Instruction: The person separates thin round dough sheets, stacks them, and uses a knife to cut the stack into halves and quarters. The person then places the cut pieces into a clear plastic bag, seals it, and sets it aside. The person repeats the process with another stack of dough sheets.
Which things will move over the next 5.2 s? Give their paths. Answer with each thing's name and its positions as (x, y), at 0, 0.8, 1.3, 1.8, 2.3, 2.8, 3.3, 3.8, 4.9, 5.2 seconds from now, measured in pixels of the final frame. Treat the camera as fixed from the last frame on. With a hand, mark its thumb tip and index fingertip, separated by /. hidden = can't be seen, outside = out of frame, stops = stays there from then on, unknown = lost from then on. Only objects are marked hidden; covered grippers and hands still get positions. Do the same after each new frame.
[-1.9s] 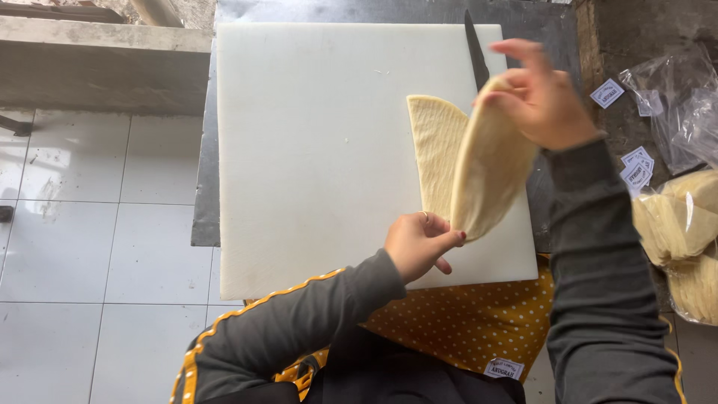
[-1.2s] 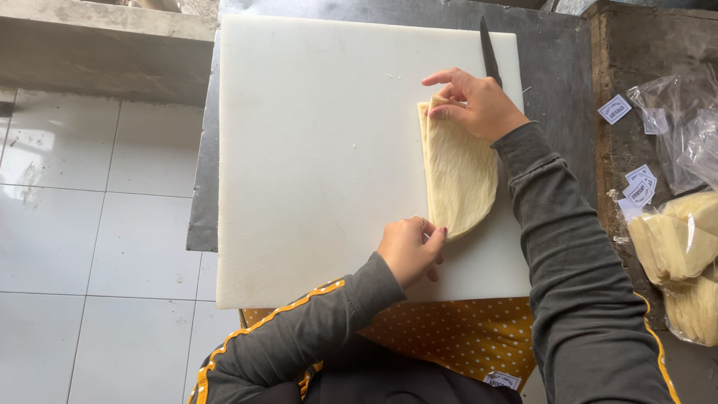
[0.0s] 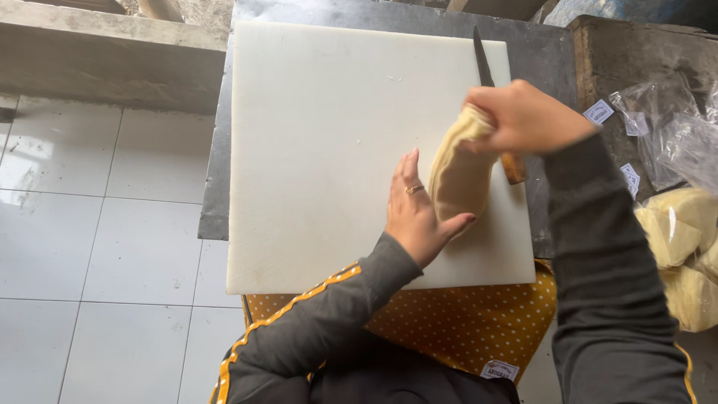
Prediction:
stack of thin dough sheets: (462, 171) (398, 170) (406, 152) stops
wooden-handled knife: (488, 83) (488, 83) (502, 114) (490, 150) (456, 177) (453, 178) (456, 173) (446, 184) (456, 182) (447, 185)
left hand: (463, 214)/(412, 156) (341, 148)/(323, 99) (423, 199)/(409, 146) (363, 127)/(352, 102) (364, 131)/(354, 108) (410, 175)/(383, 128) (416, 187)/(386, 130) (417, 185)/(386, 127) (416, 187)/(397, 150) (418, 182)/(391, 133)
right hand: (461, 145)/(472, 120) (451, 154)/(481, 122) (509, 173)/(524, 162) (491, 225)/(490, 221) (463, 245)/(471, 222) (461, 246)/(472, 224) (467, 240)/(480, 220) (460, 246)/(472, 224) (461, 245)/(477, 230) (456, 247)/(472, 231)

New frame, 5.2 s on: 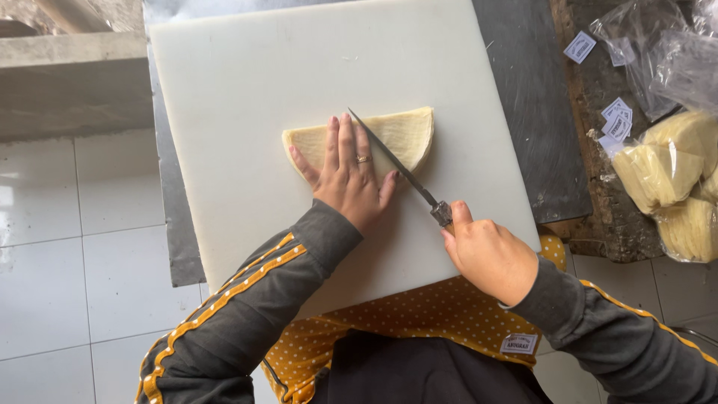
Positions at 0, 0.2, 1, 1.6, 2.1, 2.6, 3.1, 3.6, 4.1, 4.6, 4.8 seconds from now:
wooden-handled knife: (422, 191) (419, 191) (394, 163) (522, 281) (595, 126) (594, 11) (425, 177) (426, 171) (426, 175) stops
white cutting board: (340, 149) (340, 149) (340, 149) (340, 149) (343, 174) (364, 177) (365, 150) (368, 138) stops
left hand: (393, 172)/(354, 124) (389, 170)/(355, 128) (388, 166)/(352, 126) (277, 123)/(252, 94) (309, 228)/(282, 174) (488, 312)/(496, 279) (274, 90)/(266, 80) (226, 55)/(221, 49) (227, 59)/(225, 52) (259, 54)/(264, 57) (361, 132)/(356, 131)
right hand: (446, 235)/(460, 213) (442, 233)/(457, 214) (420, 206)/(433, 183) (562, 334)/(552, 314) (539, 183)/(532, 169) (544, 79)/(541, 63) (450, 228)/(461, 212) stops

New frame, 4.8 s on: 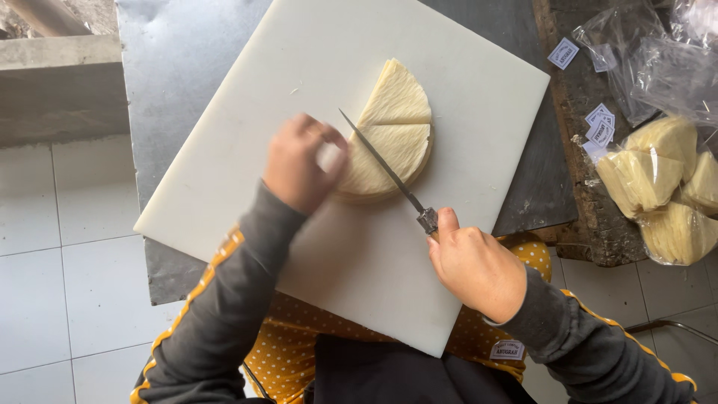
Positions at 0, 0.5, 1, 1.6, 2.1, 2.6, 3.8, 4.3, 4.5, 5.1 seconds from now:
stack of thin dough sheets: (387, 135) (387, 135) (387, 135) (387, 135) (387, 135) (387, 135) (373, 165) (394, 196) (389, 179) (394, 179)
wooden-handled knife: (406, 192) (402, 188) (402, 187) (396, 181) (377, 158) (457, 264) (484, 65) (478, 133) (479, 135) (494, 137)
left hand: (341, 147)/(337, 146) (372, 187)/(372, 165) (370, 186)/(377, 168) (371, 199)/(382, 182) (370, 192)/(374, 174) (366, 190)/(353, 160) (342, 196)/(330, 172) (387, 184)/(372, 167) (370, 173)/(355, 174) (379, 183)/(338, 153)
right hand: (432, 240)/(448, 224) (428, 240)/(444, 222) (427, 238)/(443, 222) (420, 235)/(436, 211) (403, 206)/(419, 182) (486, 317)/(501, 300) (493, 99)/(519, 91) (493, 171)/(514, 153) (494, 171)/(513, 152) (416, 139)/(389, 107)

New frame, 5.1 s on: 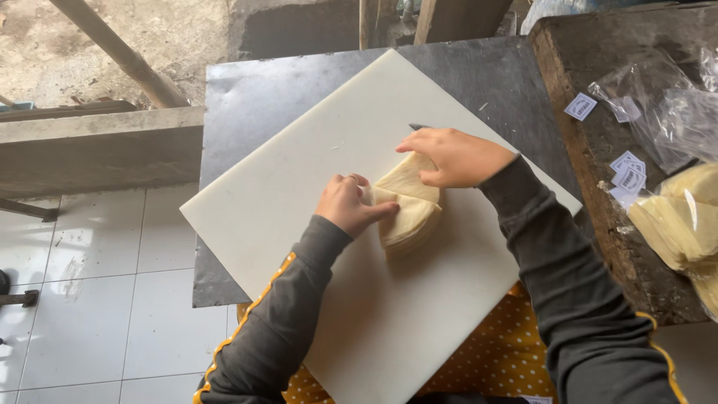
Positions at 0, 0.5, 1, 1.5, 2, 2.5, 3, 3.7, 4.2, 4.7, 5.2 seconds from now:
stack of thin dough sheets: (408, 206) (409, 207) (411, 175) (414, 172) (411, 170) (404, 165) stops
empty clear plastic bag: hidden hidden hidden hidden hidden outside outside outside (394, 205) (301, 157) (280, 134)
empty clear plastic bag: (639, 95) (639, 95) (639, 95) (639, 95) (639, 95) (639, 95) (639, 95) (639, 95) (639, 95) (639, 120) outside
plastic bag of dough wedges: (682, 230) (682, 230) (682, 230) (682, 230) (682, 230) (682, 230) (698, 239) outside stops
left hand: (395, 210)/(364, 186) (404, 212)/(375, 187) (390, 159)/(368, 133) (390, 169)/(376, 178) (389, 175)/(383, 162) (333, 112)/(345, 124) (325, 108)/(333, 123) (330, 126)/(335, 129) (387, 211)/(390, 201) (302, 131)/(301, 122) (278, 114)/(276, 115)
right hand: (426, 172)/(403, 147) (419, 178)/(388, 147) (430, 169)/(443, 104) (419, 150)/(450, 107) (420, 166)/(413, 147) (709, 228)/outside (717, 246)/outside outside (514, 244)/(499, 245) (643, 167)/(645, 153) outside

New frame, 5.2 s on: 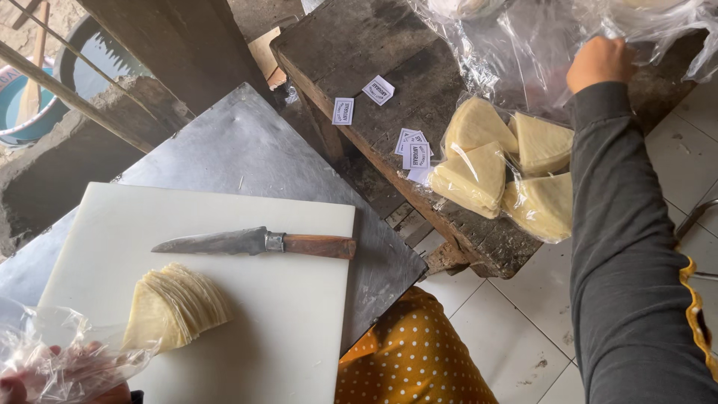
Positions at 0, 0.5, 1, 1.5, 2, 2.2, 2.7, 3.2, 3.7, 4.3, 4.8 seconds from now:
wooden-handled knife: (258, 241) (258, 241) (258, 241) (258, 241) (258, 241) (258, 241) (258, 241) (258, 241) (258, 241) (260, 220) (324, 226)
white cutting board: (193, 320) (193, 320) (193, 320) (193, 320) (193, 320) (193, 320) (193, 320) (193, 320) (193, 320) (193, 320) (217, 354)
empty clear plastic bag: (62, 353) (66, 355) (76, 346) (67, 371) (47, 400) outside (83, 400) (155, 316) (75, 353) (101, 297) (121, 292)
empty clear plastic bag: (639, 28) (605, 61) (553, 92) stops
plastic bag of dough wedges: (510, 166) (510, 166) (510, 166) (465, 129) (372, 36) (360, 30) (356, 35) stops
left hand: (26, 352)/(38, 342) (34, 360)/(58, 353) (33, 358)/(77, 343) (38, 391)/(45, 376) outside/(33, 398) outside/(16, 403) (130, 380)/(113, 362) outside outside (28, 358)/(17, 350) (48, 315)/(43, 315)
right hand: (584, 53)/(592, 52) (508, 85)/(495, 67) (548, 238)/(547, 168) (464, 179)/(474, 147) (362, 73)/(367, 45) (354, 77)/(364, 41) outside/(94, 361) (164, 292)/(200, 288) (165, 283)/(185, 273) (279, 241)/(276, 204) (332, 247)/(358, 227)

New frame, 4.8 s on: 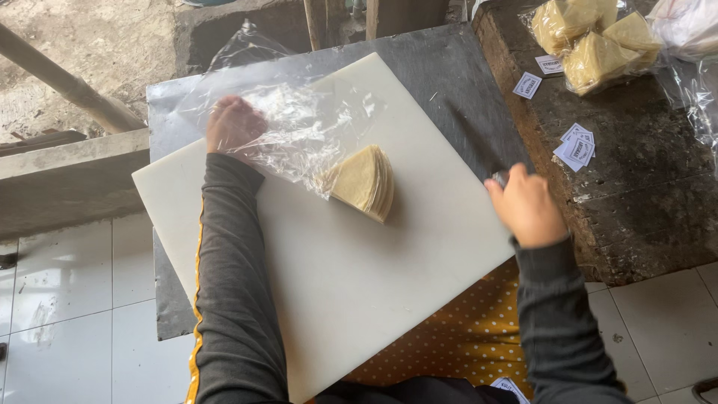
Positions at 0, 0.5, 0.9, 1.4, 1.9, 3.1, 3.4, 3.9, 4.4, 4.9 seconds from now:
stack of thin dough sheets: (361, 182) (361, 182) (361, 182) (361, 182) (361, 182) (379, 179) (377, 181) (390, 182) (444, 171) (402, 243)
wooden-handled knife: (489, 163) (486, 144) stops
empty clear plastic bag: (286, 123) (238, 180) (300, 274) (260, 267) (247, 262) (242, 258) (237, 257) (235, 261) (233, 242) (269, 244)
left hand: (240, 103)/(238, 101) (156, 155)/(134, 144) (96, 201)/(82, 204) (335, 334)/(304, 309) (315, 311)/(317, 306) (337, 319)/(332, 316) (334, 318)/(328, 313) (335, 320)/(329, 316) (312, 281)/(311, 263) (365, 298)/(349, 244)
right hand: (486, 182)/(516, 180) (441, 185)/(498, 101) (388, 282)/(401, 266) (346, 296)/(335, 292) (358, 316)/(363, 300) (380, 170)/(339, 164) (380, 175)/(351, 172) (399, 180)/(359, 166) (450, 195)/(443, 144) (422, 219)/(399, 216)

